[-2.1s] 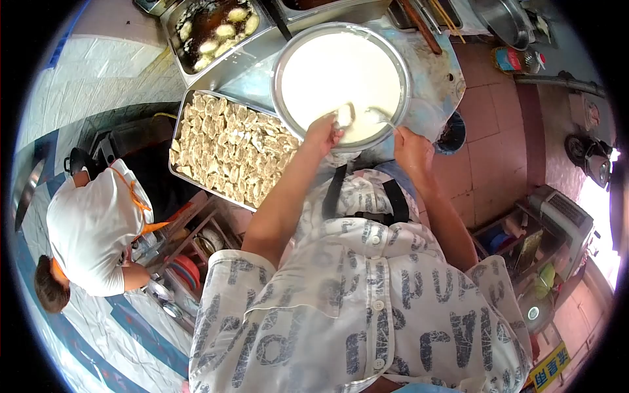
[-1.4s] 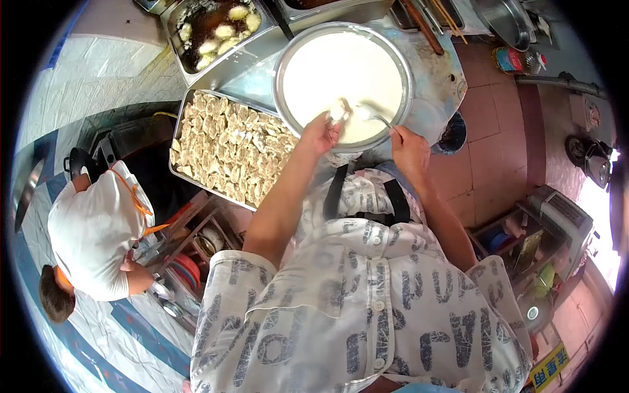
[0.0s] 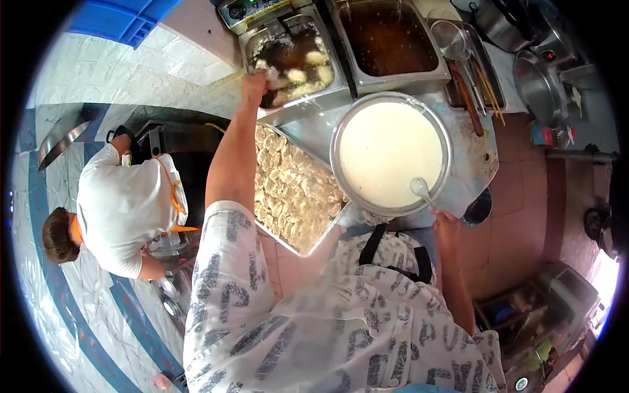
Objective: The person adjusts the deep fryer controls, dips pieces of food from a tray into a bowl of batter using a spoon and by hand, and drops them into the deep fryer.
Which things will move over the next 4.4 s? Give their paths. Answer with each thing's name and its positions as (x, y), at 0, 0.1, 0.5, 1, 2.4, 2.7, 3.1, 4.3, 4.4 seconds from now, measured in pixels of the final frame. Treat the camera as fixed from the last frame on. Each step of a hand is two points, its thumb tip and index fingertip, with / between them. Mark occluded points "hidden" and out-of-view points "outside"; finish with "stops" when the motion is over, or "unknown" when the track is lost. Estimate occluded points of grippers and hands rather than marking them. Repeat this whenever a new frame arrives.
metal spoon: (424, 194) (425, 192) (412, 185) (410, 191) (416, 193) (427, 193) (426, 188) (419, 191) (407, 202)
left hand: (263, 69)/(266, 75) (260, 72)/(261, 76) (285, 167)/(282, 162) (311, 189)/(304, 184) (398, 194)/(394, 184) (395, 188)/(390, 182) (385, 180)/(388, 183) (387, 177)/(390, 180) (390, 181)/(394, 182)
right hand: (438, 211)/(432, 211) (439, 211)/(433, 210) (428, 201)/(422, 203) (426, 207)/(420, 209) (428, 208)/(429, 213) (435, 207)/(436, 211) (435, 203)/(435, 201) (430, 206)/(429, 205) (420, 208)/(419, 207)

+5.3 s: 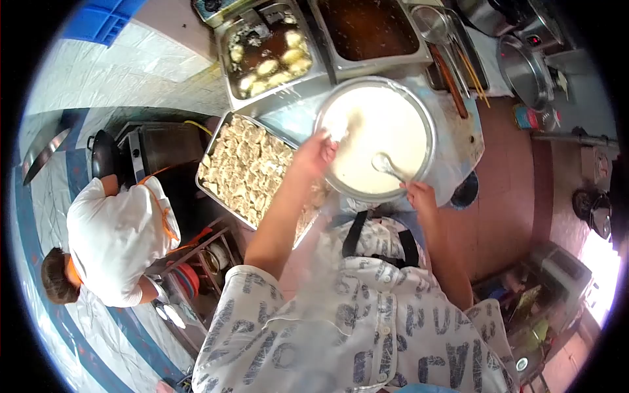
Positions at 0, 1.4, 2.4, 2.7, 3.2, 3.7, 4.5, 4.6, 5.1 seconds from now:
metal spoon: (389, 169) (385, 178) (390, 181) (412, 178) (412, 180) (415, 181) (404, 179) stops
pale food piece: hidden hidden hidden (294, 167) (388, 172) (386, 174) (382, 177) (380, 176) (375, 172)
left hand: (326, 129)/(332, 129) (271, 173)/(263, 166) (276, 175)/(270, 165) (290, 166)/(290, 165) (383, 171)/(384, 172) (384, 181)/(379, 172) (381, 186)/(376, 172) (380, 182)/(373, 170) (366, 169)/(369, 172)
right hand: (407, 183)/(401, 185) (403, 192)/(397, 194) (407, 196)/(400, 197) (426, 195)/(425, 195) (427, 194)/(426, 197) (426, 196)/(427, 201) (413, 196)/(415, 200) (418, 195)/(419, 199) (417, 192)/(418, 194)

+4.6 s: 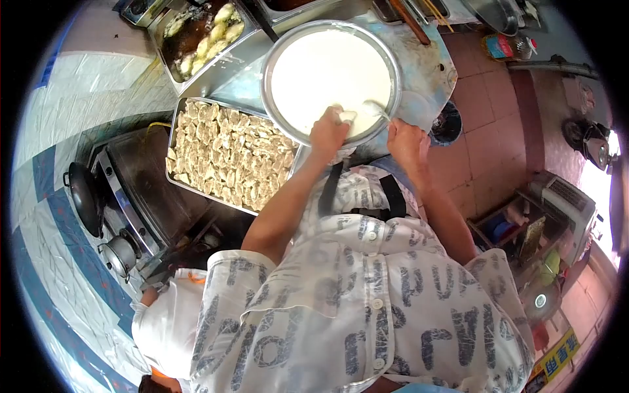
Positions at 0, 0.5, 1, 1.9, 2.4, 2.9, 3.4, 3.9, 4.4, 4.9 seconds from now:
metal spoon: (379, 111) (375, 110) (373, 106) (358, 115) (359, 116) (365, 87) (368, 117) (361, 111) (353, 117) (357, 119)
pale food piece: (347, 116) (341, 115) (337, 115) (337, 112) (344, 111) (317, 97) (187, 44) hidden hidden hidden
left hand: (347, 122)/(338, 111) (331, 113)/(335, 116) (330, 111)/(336, 114) (326, 111)/(332, 114) (332, 109)/(338, 112) (301, 97)/(309, 100) (177, 45)/(182, 47) (176, 116)/(176, 116) (247, 166)/(241, 164) (254, 167)/(245, 161)
right hand: (391, 125)/(395, 131) (390, 123)/(392, 126) (389, 123)/(389, 122) (382, 128)/(384, 127) (371, 123)/(368, 125) (387, 103)/(379, 106) (389, 130)/(381, 134) (384, 125)/(378, 130) (377, 129)/(371, 133) (380, 131)/(374, 136)

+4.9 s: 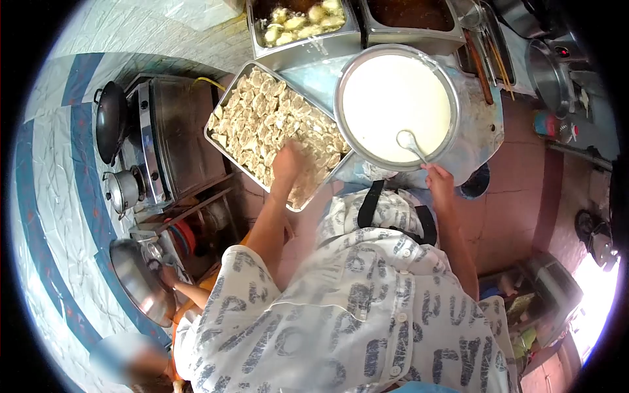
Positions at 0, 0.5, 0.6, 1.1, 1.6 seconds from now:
metal spoon: (413, 146) (434, 144) (432, 146) stops
pale food piece: hidden (302, 131) (324, 131) (407, 142) (400, 147)
left hand: (302, 155)/(295, 145) (304, 134)/(302, 131) (321, 128)/(325, 127) (404, 147)/(401, 137) (401, 149)/(398, 138)
right hand: (430, 165)/(422, 167) (447, 163)/(447, 164) (444, 164)/(444, 169) (448, 166)/(448, 172) (442, 168)/(442, 172)

